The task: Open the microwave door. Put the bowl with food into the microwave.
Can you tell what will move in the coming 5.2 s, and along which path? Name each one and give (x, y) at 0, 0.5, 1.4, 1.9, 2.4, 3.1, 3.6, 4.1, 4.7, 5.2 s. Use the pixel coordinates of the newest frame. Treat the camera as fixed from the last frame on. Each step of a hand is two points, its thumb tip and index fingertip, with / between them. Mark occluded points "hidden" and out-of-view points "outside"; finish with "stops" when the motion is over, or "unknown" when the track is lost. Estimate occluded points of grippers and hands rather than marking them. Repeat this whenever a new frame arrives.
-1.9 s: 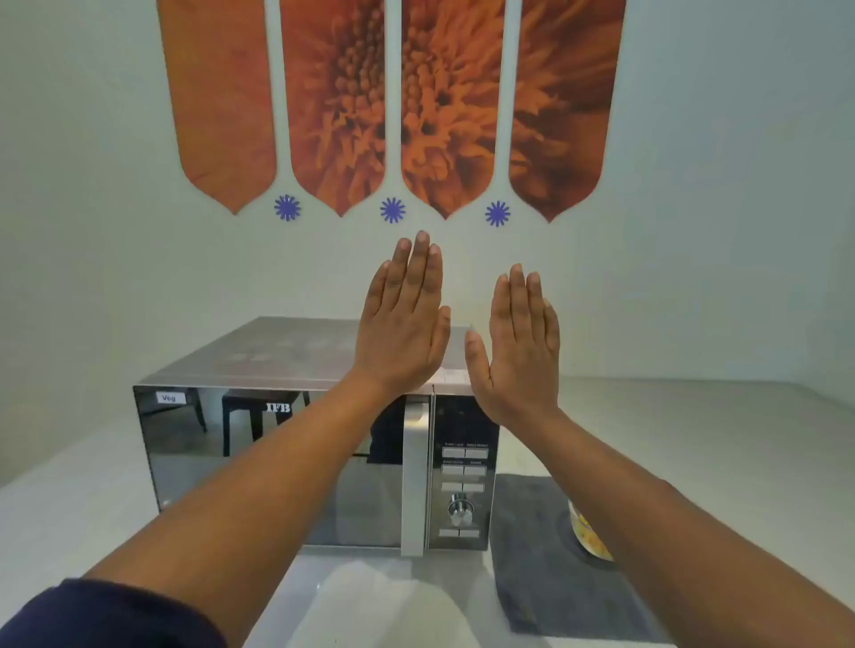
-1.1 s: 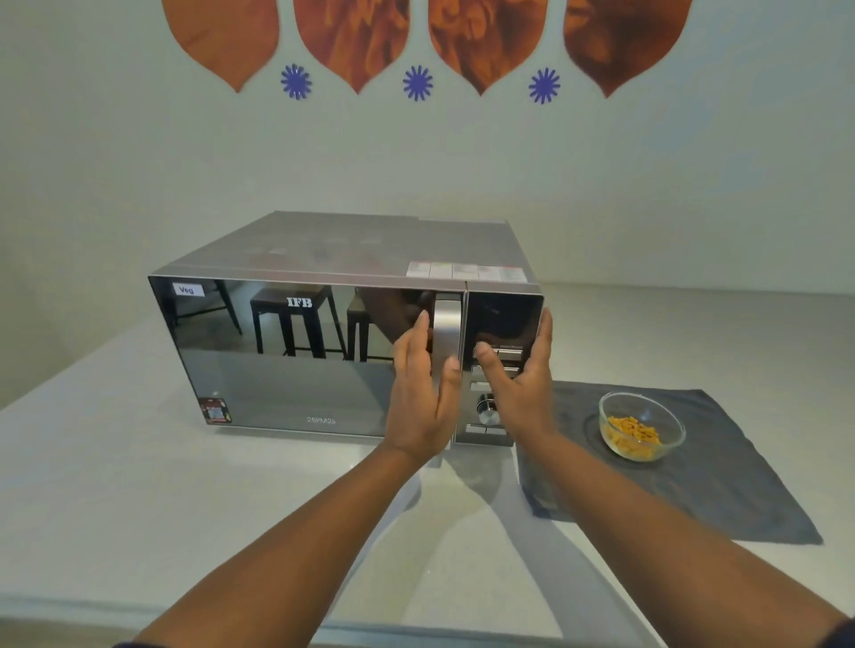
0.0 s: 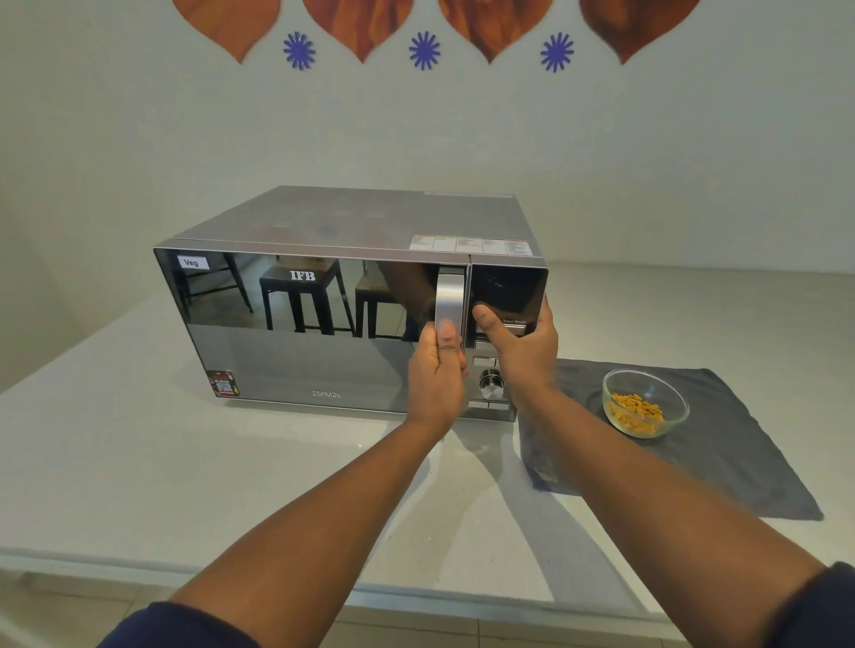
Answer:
mirrored microwave door: (323, 335) (323, 340) (311, 358) (305, 369) (273, 398) (159, 464) (59, 461) (5, 456) (166, 366) (166, 366)
left hand: (451, 323)/(462, 331) (447, 329)/(462, 346) (463, 333)/(459, 277) (392, 266)/(389, 275) (284, 288)/(258, 247) (165, 320)/(146, 275) (144, 302)/(144, 279) (142, 281)/(129, 284) (200, 276)/(192, 250) (512, 279)/(511, 239)
right hand: (481, 302)/(521, 280) (483, 301)/(523, 279) (480, 293)/(500, 244) (445, 293)/(430, 244) (415, 269)/(400, 247) (406, 272)/(403, 244) (402, 270)/(403, 244) (401, 269)/(403, 248) (418, 279)/(417, 244) (579, 301)/(589, 257)

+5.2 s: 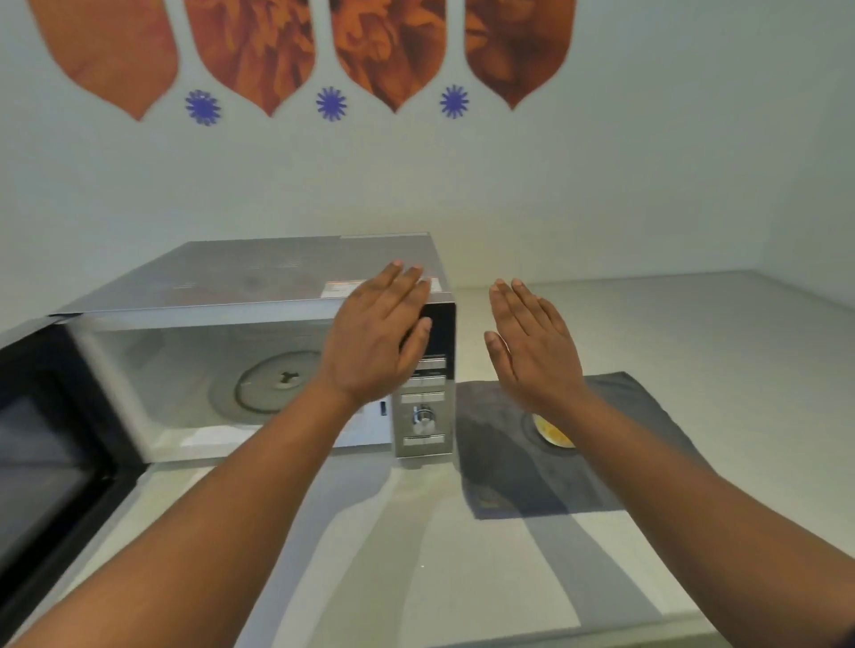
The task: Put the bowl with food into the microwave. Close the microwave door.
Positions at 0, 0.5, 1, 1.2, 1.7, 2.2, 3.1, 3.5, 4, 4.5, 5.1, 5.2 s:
glass bowl with yellow food: (557, 428) (557, 428) (574, 415) (573, 415) (555, 433) (459, 474) (281, 403) (278, 367) (283, 363) stops
left hand: (425, 317)/(421, 280) (554, 370)/(545, 342) (540, 392)/(544, 389) (542, 394)/(543, 388) (515, 410)/(514, 397) (423, 456)/(424, 444) (246, 380)/(256, 374) (251, 344)/(260, 345) (257, 345)/(268, 341) (252, 352)/(243, 337) (222, 346)/(218, 352) (209, 344)/(203, 341)
right hand: (492, 330)/(497, 288) (606, 376)/(611, 359) (608, 406)/(593, 406) (606, 408)/(602, 402) (588, 415)/(586, 405) (495, 449)/(486, 442) (313, 386)/(321, 375) (300, 347)/(300, 346) (301, 348)/(295, 344) (311, 357)/(323, 333) (298, 366)/(286, 347) (304, 359)/(295, 342)

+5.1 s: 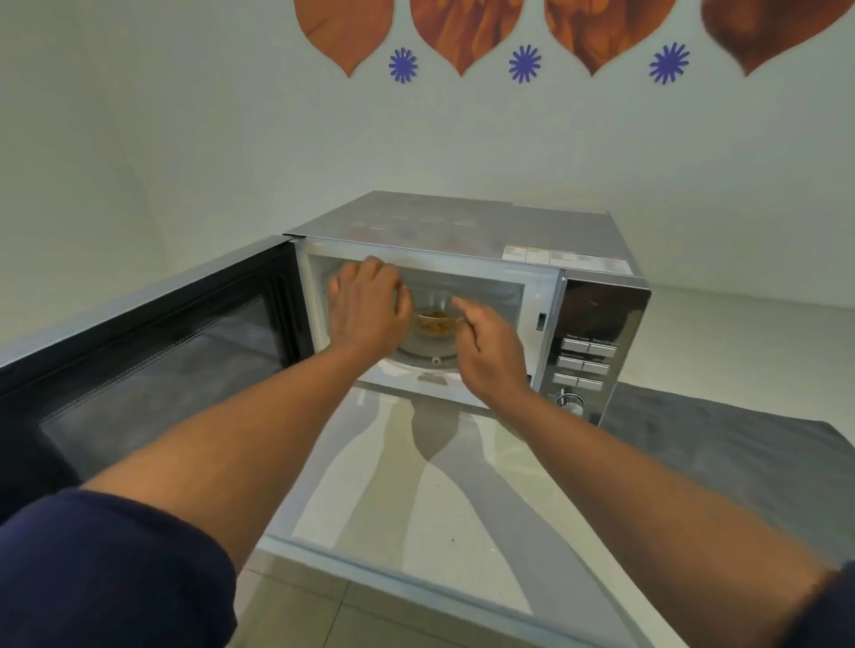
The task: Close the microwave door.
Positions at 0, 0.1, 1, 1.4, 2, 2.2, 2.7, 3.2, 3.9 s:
mirrored microwave door: (154, 387) (154, 387) (167, 394) (235, 421) (339, 395) (365, 381) (386, 358) (397, 343) (401, 341)
left hand: (401, 286)/(394, 292) (393, 282)/(386, 279) (279, 298)/(235, 265) (296, 280)/(292, 283) (352, 279)/(345, 292) (382, 275)/(373, 290) (473, 244)/(468, 231) (535, 266)/(529, 252) (536, 263)/(526, 247)
right hand: (463, 320)/(453, 300) (474, 314)/(466, 297) (536, 299)/(548, 273) (537, 293)/(547, 271) (549, 288)/(549, 294) (560, 272)/(568, 303) (547, 273)/(554, 285) (551, 277)/(570, 256) (559, 272)/(568, 274)

